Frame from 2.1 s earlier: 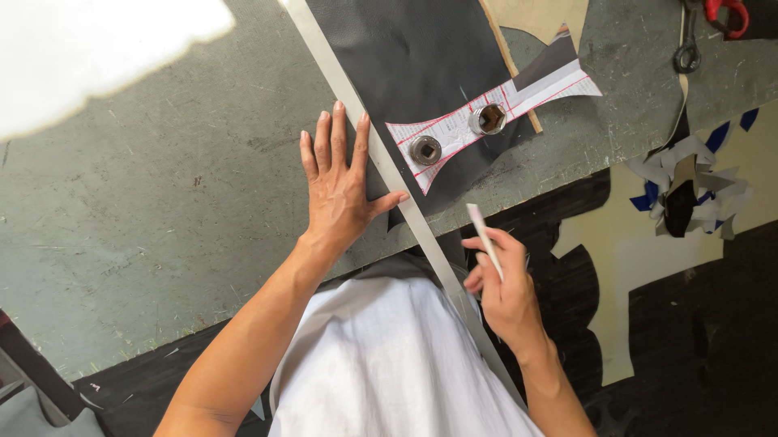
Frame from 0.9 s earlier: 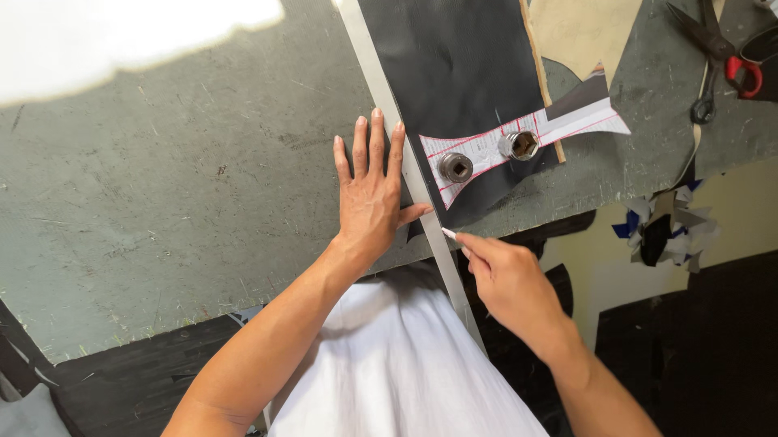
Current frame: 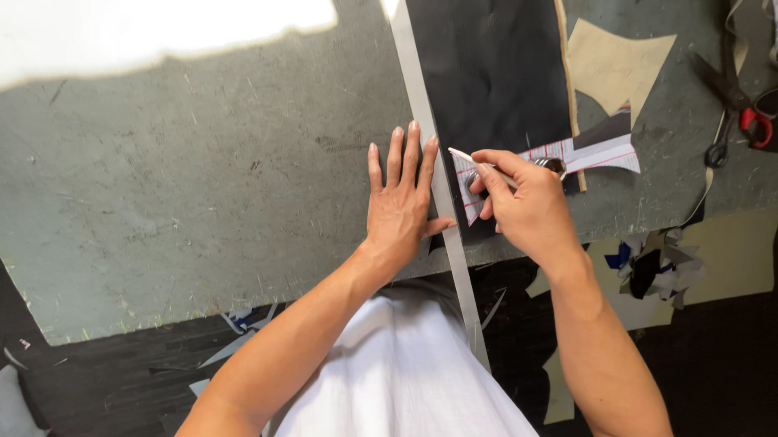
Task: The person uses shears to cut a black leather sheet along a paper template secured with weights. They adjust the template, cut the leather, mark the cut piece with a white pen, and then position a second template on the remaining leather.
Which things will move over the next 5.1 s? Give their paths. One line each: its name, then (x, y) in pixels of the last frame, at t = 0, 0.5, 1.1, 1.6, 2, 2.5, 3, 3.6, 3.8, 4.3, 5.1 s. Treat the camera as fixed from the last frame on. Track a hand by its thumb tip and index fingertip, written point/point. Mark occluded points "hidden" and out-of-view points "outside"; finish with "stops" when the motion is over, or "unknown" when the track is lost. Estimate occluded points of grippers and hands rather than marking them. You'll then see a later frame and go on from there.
long metal ruler: (445, 209) (441, 207) (426, 194) (682, 144) outside outside outside stops
white marking pen: (479, 165) (479, 242) (476, 333) (721, 245) outside outside outside (747, 49) stops
red-handled shears: (737, 102) (737, 102) (737, 102) (737, 102) (737, 102) (737, 102) (737, 102) (737, 102) (745, 105) (721, 116) (600, 274)
left hand: (451, 228)/(429, 137) (445, 225)/(424, 135) (437, 217)/(415, 133) (400, 186)/(399, 150) (378, 189)/(367, 161) (390, 197)/(368, 173) (397, 207)/(375, 184) (389, 215)/(371, 191) (391, 216)/(372, 192) (396, 214)/(378, 190) (421, 232)/(412, 225)
right hand: (479, 162)/(467, 152) (482, 251)/(473, 231) (459, 321)/(458, 309) (658, 244)/(693, 230) outside outside (709, 74)/(735, 32) (661, 155)/(692, 122) (675, 143)/(715, 106) (677, 163)/(696, 115) (581, 327)/(568, 299)

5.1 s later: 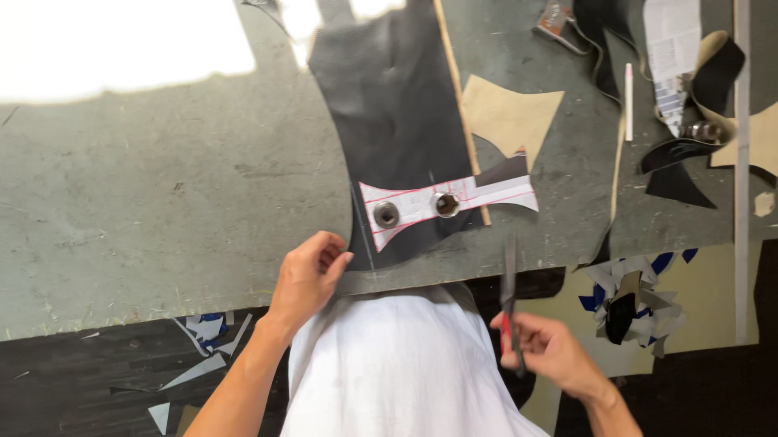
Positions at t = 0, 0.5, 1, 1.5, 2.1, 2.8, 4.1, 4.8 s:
red-handled shears: (509, 303) (413, 336) (393, 322) (394, 320) (387, 309) (382, 296) (375, 262) (370, 253)
left hand: (348, 255)/(341, 248) (355, 263)/(351, 250) (355, 263)/(350, 252) (356, 265)/(350, 253) (354, 266)/(348, 253) (353, 268)/(350, 253) (352, 276)/(352, 263) (352, 279)/(353, 265)
right hand: (503, 358)/(497, 329) (420, 401)/(420, 373) (384, 382)/(392, 353) (382, 385)/(391, 360) (374, 367)/(384, 344) (365, 352)/(377, 332) (359, 316)/(372, 299) (355, 305)/(367, 289)

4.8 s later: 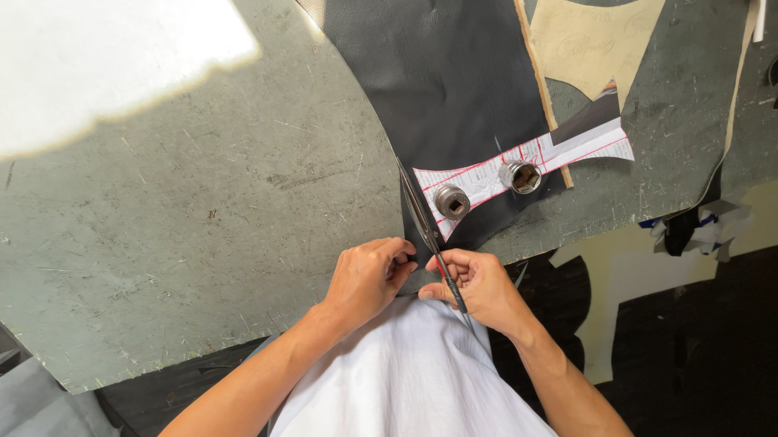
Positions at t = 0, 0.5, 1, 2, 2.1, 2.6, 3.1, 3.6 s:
red-handled shears: (434, 245) (434, 242) (429, 239) (440, 294) (437, 302) (402, 315) stops
black leather offcut: (411, 231) (411, 228) (408, 226) (181, 153) stops
left hand: (411, 268)/(410, 253) (413, 266)/(411, 252) (409, 263)/(406, 250) (274, 193)/(251, 155) (358, 214)/(348, 168) (430, 217)/(472, 178) (433, 226)/(481, 180) (432, 227)/(483, 180)
right hand: (422, 295)/(428, 274) (420, 290)/(427, 269) (411, 285)/(425, 267) (423, 341)/(436, 324) (417, 349)/(428, 333) (373, 353)/(381, 334) (359, 344)/(376, 326) (358, 345)/(376, 325)

